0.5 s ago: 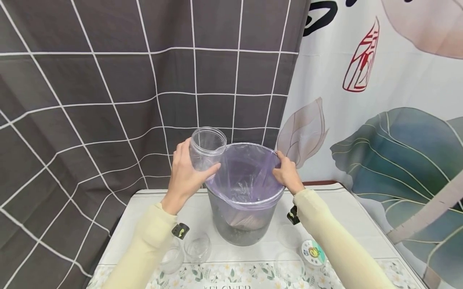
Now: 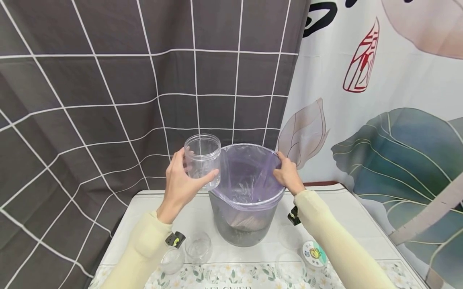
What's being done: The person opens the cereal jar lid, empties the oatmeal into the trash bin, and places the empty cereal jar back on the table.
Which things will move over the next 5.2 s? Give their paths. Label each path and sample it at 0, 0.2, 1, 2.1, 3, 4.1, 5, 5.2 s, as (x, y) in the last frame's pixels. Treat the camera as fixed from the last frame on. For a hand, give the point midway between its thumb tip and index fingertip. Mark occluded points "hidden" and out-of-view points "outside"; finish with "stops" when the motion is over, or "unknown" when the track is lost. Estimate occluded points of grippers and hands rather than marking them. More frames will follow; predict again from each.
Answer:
clear plastic cereal jar: (203, 160) (202, 162) (202, 178) (203, 198) (203, 214) (210, 234) (216, 251) (217, 253)
left hand: (206, 159) (206, 162) (205, 179) (206, 200) (206, 217) (214, 236) (220, 253) (221, 255)

